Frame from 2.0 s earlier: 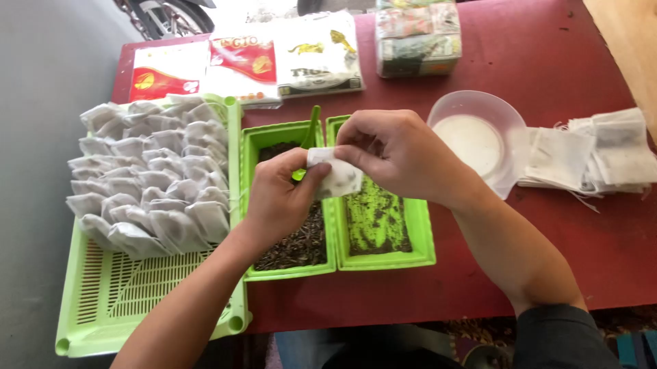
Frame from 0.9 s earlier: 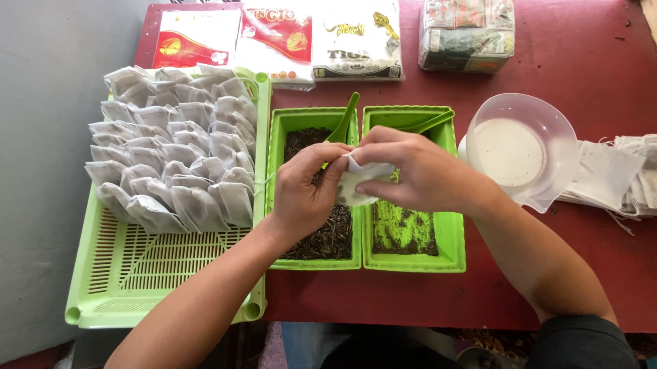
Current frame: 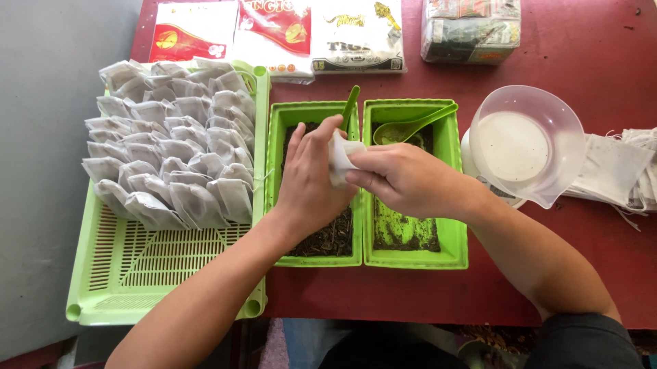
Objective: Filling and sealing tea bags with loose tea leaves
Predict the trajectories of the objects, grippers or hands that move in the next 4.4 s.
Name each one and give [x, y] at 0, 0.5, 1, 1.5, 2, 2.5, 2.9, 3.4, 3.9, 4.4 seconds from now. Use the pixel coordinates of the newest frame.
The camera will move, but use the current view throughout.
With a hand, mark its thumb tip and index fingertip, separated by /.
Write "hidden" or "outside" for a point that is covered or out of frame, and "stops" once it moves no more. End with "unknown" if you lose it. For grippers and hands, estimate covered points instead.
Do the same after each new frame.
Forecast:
white drawstring tea bag: [344, 159] [347, 168] [349, 171] [335, 162] [330, 157] [307, 142] [300, 137] [299, 133] [291, 127] [278, 123]
green plastic spoon: [348, 113] [348, 113] [348, 113] [348, 113] [348, 113] [348, 113] [335, 134] [331, 135] [324, 144] [323, 167]
left hand: [346, 176]/[337, 117] [358, 183]/[352, 136] [357, 188]/[355, 124] [350, 179]/[344, 145] [344, 169]/[335, 136] [321, 139]/[314, 134] [313, 134]/[308, 130] [307, 132]/[305, 129] [305, 129]/[298, 121] [288, 119]/[286, 118]
right hand: [349, 173]/[366, 188] [348, 182]/[363, 195] [346, 202]/[366, 198] [352, 184]/[334, 158] [348, 174]/[341, 168] [365, 144]/[362, 132] [347, 138]/[342, 121] [342, 124]/[342, 94] [317, 147]/[318, 143] [328, 145]/[328, 156]

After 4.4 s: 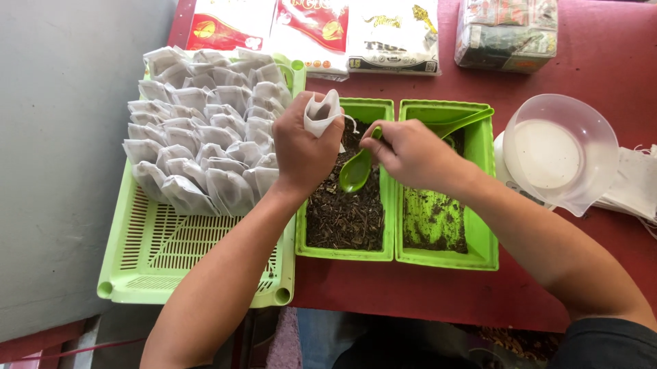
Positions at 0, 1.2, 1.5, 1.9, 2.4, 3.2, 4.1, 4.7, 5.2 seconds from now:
green plastic spoon: [362, 161] [355, 153] [348, 148] [354, 107] [356, 120] [356, 125] [361, 144] [374, 134] [375, 133]
left hand: [333, 112]/[332, 111] [338, 118]/[334, 109] [336, 114]/[332, 109] [341, 113]/[335, 112] [341, 113]/[337, 111] [338, 110]/[334, 112] [347, 115]/[344, 111] [344, 114]/[340, 107] [330, 124]/[329, 125]
right hand: [367, 140]/[364, 151] [362, 134]/[358, 147] [352, 127]/[352, 139] [351, 115]/[346, 124] [355, 107]/[354, 116] [362, 124]/[352, 121] [361, 140]/[365, 151] [387, 110]/[381, 128] [391, 107]/[389, 119]

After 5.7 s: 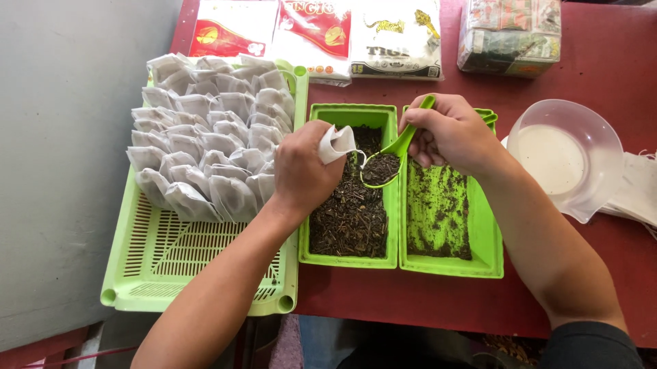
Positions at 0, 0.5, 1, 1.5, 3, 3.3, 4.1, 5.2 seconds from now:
white drawstring tea bag: [336, 145] [339, 144] [357, 166] [359, 168] [344, 156] [342, 156] [352, 158] [359, 150]
green plastic spoon: [398, 147] [425, 133] [409, 130] [402, 133] [369, 156] [368, 153] [402, 127] hidden
left hand: [334, 141]/[338, 140] [331, 152]/[337, 137] [359, 173]/[368, 162] [367, 180]/[362, 166] [365, 162]/[356, 148] [370, 158]/[356, 144] [372, 165]/[363, 134] [370, 167]/[361, 144]
right hand: [409, 113]/[404, 129] [448, 95]/[434, 106] [430, 98]/[421, 110] [421, 105]/[410, 118] [378, 171]/[358, 158] [385, 175]/[366, 161] [410, 135]/[403, 126] [385, 143]/[377, 136]

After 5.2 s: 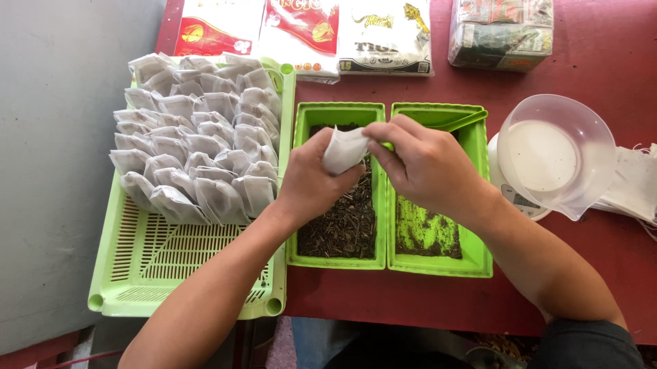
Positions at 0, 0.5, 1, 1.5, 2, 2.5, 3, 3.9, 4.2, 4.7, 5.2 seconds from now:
white drawstring tea bag: [345, 150] [320, 136] [323, 138] [326, 138] [328, 139] [321, 136] [310, 132] stops
green plastic spoon: hidden [360, 129] [356, 128] [359, 153] [355, 156] [356, 162] [372, 144] [374, 147] [371, 149] [366, 153] [366, 160]
left hand: [358, 166]/[348, 143] [340, 142]/[320, 124] [338, 144]/[330, 132] [340, 146]/[331, 132] [342, 148]/[334, 131] [336, 142]/[328, 126] [327, 137]/[316, 121] [328, 138]/[317, 121] [327, 138]/[317, 121] [321, 132]/[313, 121] [322, 132]/[317, 122]
right hand: [370, 142]/[362, 135] [368, 144]/[360, 131] [363, 152]/[358, 143] [359, 159]/[362, 152] [355, 155]/[367, 175] [358, 146]/[360, 169] [373, 120]/[372, 142] [380, 122]/[373, 137] [380, 124]/[370, 137] [373, 127]/[365, 141] [371, 132]/[364, 147]

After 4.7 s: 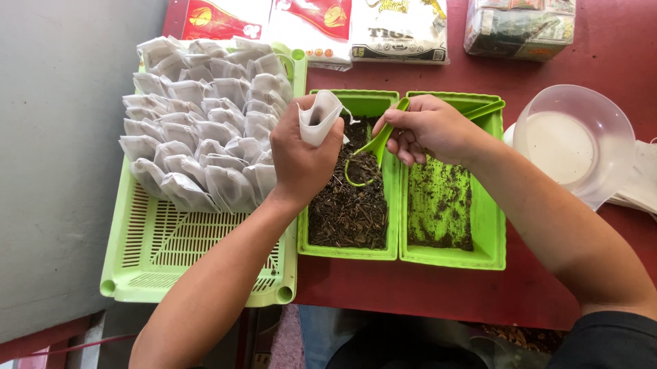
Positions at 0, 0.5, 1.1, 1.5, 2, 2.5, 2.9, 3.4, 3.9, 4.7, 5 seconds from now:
white drawstring tea bag: [319, 119] [322, 119] [330, 124] [354, 147] [360, 154] [361, 159] [360, 158] [358, 157] [365, 160] [342, 147] [342, 145]
green plastic spoon: [378, 141] [378, 149] [387, 133] [420, 114] [428, 106] [410, 112] [412, 119] [413, 120] [400, 128] [385, 146] [390, 147]
left hand: [335, 119]/[327, 107] [336, 119]/[331, 109] [348, 132]/[335, 109] [368, 166]/[362, 144] [372, 171]/[368, 142] [380, 179]/[372, 142] [375, 176]/[372, 133] [373, 174]/[367, 125] [381, 172]/[374, 125] [365, 151]/[351, 100] [362, 151]/[351, 101]
right hand: [386, 115]/[378, 130] [384, 120]/[376, 135] [402, 100]/[388, 119] [442, 77]/[423, 102] [443, 70]/[424, 95] [425, 75]/[408, 99] [423, 85]/[407, 103] [420, 89]/[404, 109] [391, 121]/[378, 131] [379, 171]/[359, 149] [381, 173]/[361, 148]

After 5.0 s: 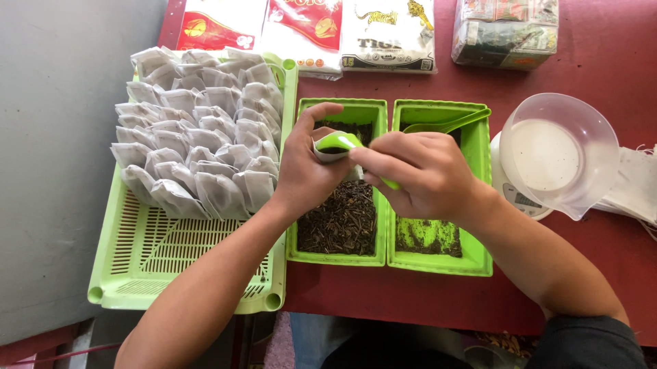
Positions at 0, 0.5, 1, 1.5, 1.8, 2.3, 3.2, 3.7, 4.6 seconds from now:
white drawstring tea bag: [332, 152] [335, 151] [330, 146] [330, 143] [332, 146] [342, 156] [359, 137] [370, 139] [364, 145]
green plastic spoon: [354, 148] [370, 143] [410, 94] [376, 132] [386, 108] stops
left hand: [351, 157]/[340, 108] [355, 158]/[343, 111] [351, 147]/[339, 118] [345, 137]/[334, 115] [348, 140]/[340, 117] [365, 158]/[361, 133] [369, 168]/[362, 147] [379, 168]/[374, 139] [377, 154]/[370, 148]
right hand: [366, 177]/[347, 153] [375, 159]/[358, 140] [435, 80]/[422, 87] [388, 118]/[387, 115] [391, 112]/[393, 87] [365, 153]/[357, 152] [377, 128]/[379, 123] [379, 133]/[385, 86] [373, 134]/[374, 132]

